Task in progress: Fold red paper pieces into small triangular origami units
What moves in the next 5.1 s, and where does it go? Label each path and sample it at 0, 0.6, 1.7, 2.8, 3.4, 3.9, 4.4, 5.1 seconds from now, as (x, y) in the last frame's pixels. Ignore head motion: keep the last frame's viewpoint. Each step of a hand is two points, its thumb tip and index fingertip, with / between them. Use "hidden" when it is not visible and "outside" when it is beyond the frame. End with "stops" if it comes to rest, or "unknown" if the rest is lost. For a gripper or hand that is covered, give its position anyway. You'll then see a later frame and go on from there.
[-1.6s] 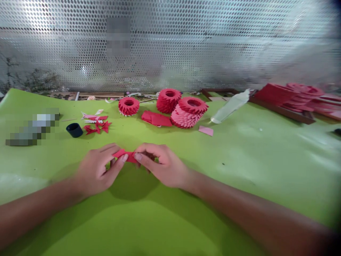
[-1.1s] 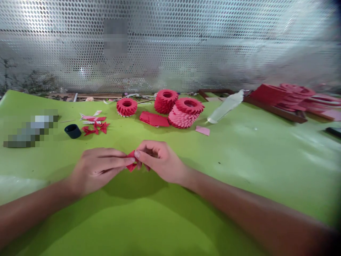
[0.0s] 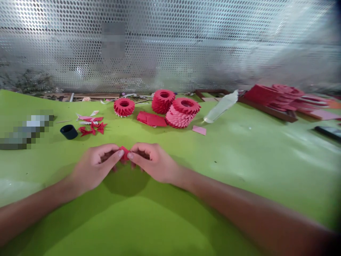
small folded red paper piece: (124, 154) (126, 152) (131, 158) (131, 154) (126, 155) (123, 154) (124, 154) (125, 151)
left hand: (126, 151)/(123, 159) (125, 152)/(121, 166) (124, 159)/(125, 162) (127, 159)/(125, 164) (129, 160)/(122, 172) (128, 155)/(122, 165) (126, 156)/(123, 164) (129, 158)/(123, 166)
right hand: (126, 153)/(130, 162) (127, 154)/(133, 165) (127, 154)/(131, 165) (128, 159)/(135, 168) (126, 160)/(131, 171) (128, 158)/(129, 155) (129, 160)/(125, 161) (129, 151)/(131, 145)

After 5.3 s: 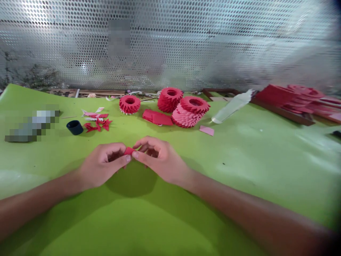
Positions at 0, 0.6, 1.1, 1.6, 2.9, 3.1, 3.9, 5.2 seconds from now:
small folded red paper piece: (129, 151) (132, 157) (133, 160) (133, 162) (130, 165) (132, 166) (131, 167) (131, 162)
left hand: (133, 156)/(126, 167) (129, 157)/(129, 160) (128, 160)/(128, 164) (127, 163)/(123, 168) (128, 165)/(123, 171) (129, 165)/(127, 169) (129, 166)/(127, 170) (131, 164)/(131, 165)
right hand: (130, 154)/(132, 155) (133, 157)/(132, 154) (138, 163)/(134, 162) (131, 161)/(138, 167) (141, 164)/(138, 163) (142, 163)/(138, 163) (141, 165)/(139, 166) (136, 164)/(133, 160)

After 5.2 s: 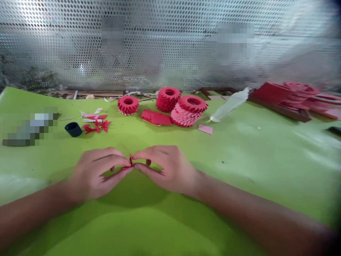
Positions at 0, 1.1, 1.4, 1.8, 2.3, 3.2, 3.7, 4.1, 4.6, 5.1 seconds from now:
small folded red paper piece: (131, 163) (132, 160) (131, 163) (121, 146) hidden hidden hidden hidden hidden hidden
red rectangular paper sheet: (160, 119) (160, 119) (160, 119) (160, 119) (160, 119) (159, 118) (136, 169) (135, 167) (130, 156) (131, 156)
left hand: (130, 165)/(130, 166) (130, 161)/(128, 164) (127, 162)/(124, 171) (120, 147)/(112, 162) (120, 154)/(126, 157) (123, 176)/(133, 171) (124, 169)/(129, 170) (133, 173)/(128, 161) (130, 161)/(128, 155) (126, 155)/(129, 153)
right hand: (136, 165)/(132, 161) (135, 161)/(135, 164) (134, 165)/(134, 167) (138, 151)/(142, 151) (162, 123)/(161, 124) (159, 114)/(161, 118) (129, 162)/(131, 163) (134, 160)/(130, 163) (133, 158)/(130, 155) (133, 155)/(129, 153)

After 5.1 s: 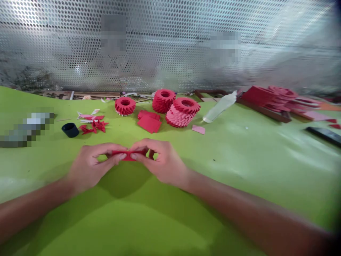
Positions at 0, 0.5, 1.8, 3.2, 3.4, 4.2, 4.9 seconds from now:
red rectangular paper sheet: (128, 155) (128, 156) (129, 158) (124, 143) (122, 139) (126, 167) (129, 162)
left hand: (124, 155)/(127, 153) (124, 154)/(124, 152) (124, 155)/(125, 158) (121, 149)/(119, 158) (119, 147)/(118, 153) (127, 160)/(126, 164) (124, 162)/(129, 165)
right hand: (131, 155)/(127, 153) (131, 153)/(127, 153) (122, 167)/(128, 170) (135, 148)/(138, 155) (135, 147)/(135, 145) (130, 175)/(126, 175) (131, 166)/(132, 165)

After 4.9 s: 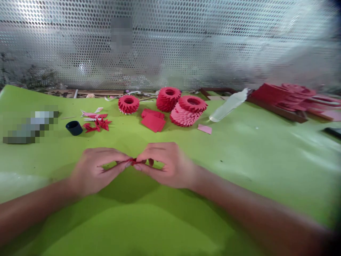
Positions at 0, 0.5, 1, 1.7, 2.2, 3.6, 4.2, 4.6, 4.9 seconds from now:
red rectangular paper sheet: (133, 161) (134, 162) (131, 159) (134, 157) (134, 157) (130, 156) (133, 167) (134, 163) (136, 167)
left hand: (128, 161)/(133, 164) (128, 162)/(135, 162) (129, 162)/(135, 161) (129, 157)/(130, 160) (127, 157)/(128, 161) (132, 155)/(124, 162) (133, 175)/(121, 175) (126, 166)/(126, 164) (128, 177)/(136, 171)
right hand: (134, 166)/(135, 165) (136, 167)/(139, 167) (135, 161)/(136, 163) (134, 153)/(133, 157) (137, 152)/(135, 155) (136, 156)/(135, 148) (134, 167)/(129, 157) (143, 166)/(141, 169) (146, 169)/(141, 171)

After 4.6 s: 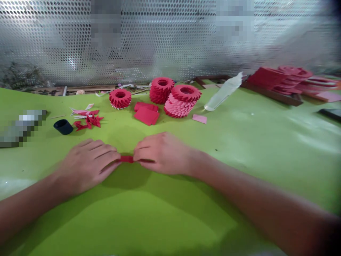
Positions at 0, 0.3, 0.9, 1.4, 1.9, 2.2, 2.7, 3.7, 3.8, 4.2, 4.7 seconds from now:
red rectangular paper sheet: (127, 159) (129, 163) (129, 163) (130, 163) (130, 163) (130, 163) (131, 163) (130, 162) (130, 162) (132, 160) (122, 144)
left hand: (119, 162)/(119, 160) (121, 173)/(129, 167) (120, 175)/(132, 170) (120, 176)/(133, 169) (120, 177)/(131, 167) (121, 178)/(131, 168) (122, 177)/(132, 168) (125, 179)/(133, 168) (124, 179)/(133, 168) (122, 179)/(131, 170) (115, 155)/(110, 163)
right hand: (137, 160)/(135, 164) (140, 163)/(135, 166) (137, 164)/(135, 166) (137, 164)/(135, 166) (137, 164)/(135, 166) (137, 164)/(135, 166) (132, 159)/(136, 158) (132, 158)/(136, 156) (132, 158)/(136, 156) (134, 153)/(131, 152) (126, 153)/(132, 150)

